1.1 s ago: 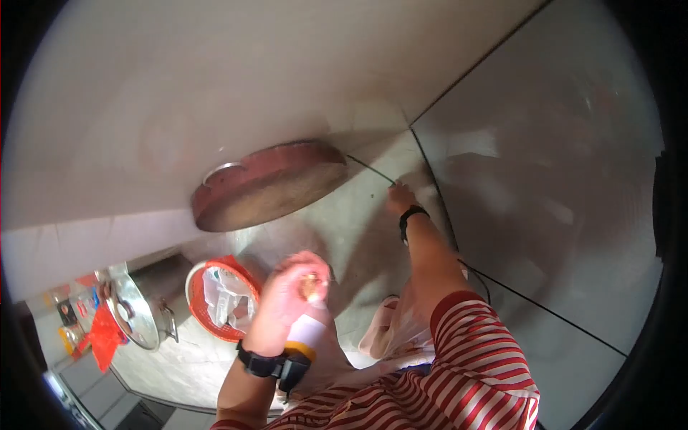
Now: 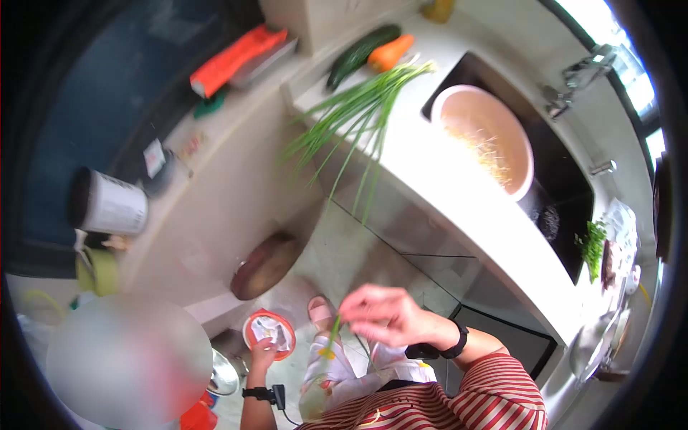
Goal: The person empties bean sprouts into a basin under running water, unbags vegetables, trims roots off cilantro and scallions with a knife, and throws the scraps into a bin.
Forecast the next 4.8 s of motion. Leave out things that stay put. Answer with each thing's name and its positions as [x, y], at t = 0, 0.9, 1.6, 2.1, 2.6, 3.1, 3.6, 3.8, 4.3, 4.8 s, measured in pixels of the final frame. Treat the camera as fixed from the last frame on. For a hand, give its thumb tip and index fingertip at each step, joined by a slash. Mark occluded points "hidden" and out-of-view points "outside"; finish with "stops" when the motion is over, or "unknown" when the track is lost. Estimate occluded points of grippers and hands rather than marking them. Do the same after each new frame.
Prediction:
single green scallion stalk: [331, 340] [341, 104] hidden hidden hidden hidden hidden hidden hidden hidden
bunch of cilantro root trimmings: hidden [605, 324] [597, 310] [603, 326] [582, 384] outside outside outside [266, 366] [267, 371]
small green stem scrap: hidden hidden hidden [590, 318] [590, 318] [520, 426] outside hidden hidden hidden
left hand: [277, 342]/[270, 336] [308, 296]/[316, 274] [556, 309]/[560, 290] [579, 312]/[581, 303] [581, 313]/[590, 311] [569, 313]/[569, 310] outside outside outside outside
right hand: [355, 321]/[347, 315] [361, 95]/[368, 91] [579, 313]/[589, 300] [590, 320]/[591, 314] [571, 385]/[571, 379] outside outside outside [265, 363]/[266, 361] [250, 367]/[252, 363]

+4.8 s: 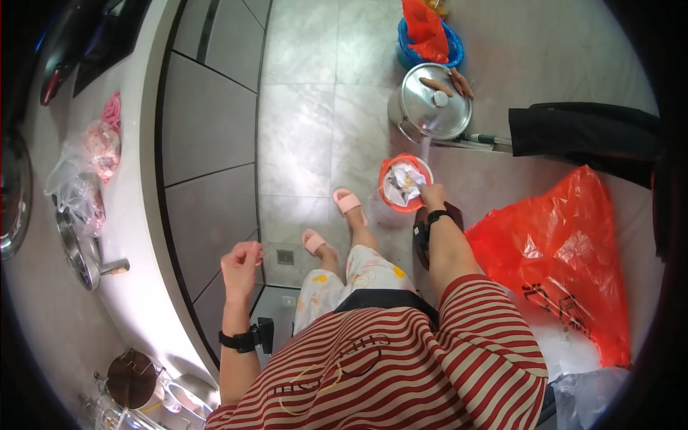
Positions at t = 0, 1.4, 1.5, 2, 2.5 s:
clear plastic bag of pale pink meat: [100, 147] [100, 147] [100, 147] [101, 150] [62, 163]
left hand: [256, 241]/[261, 245] [199, 286]/[207, 292] [185, 304]/[195, 310] [146, 311]/[134, 306] [58, 212]/[71, 197]
right hand: [425, 183]/[426, 187] [327, 127]/[331, 134] [276, 121]/[281, 130] [76, 161]/[57, 137] unknown

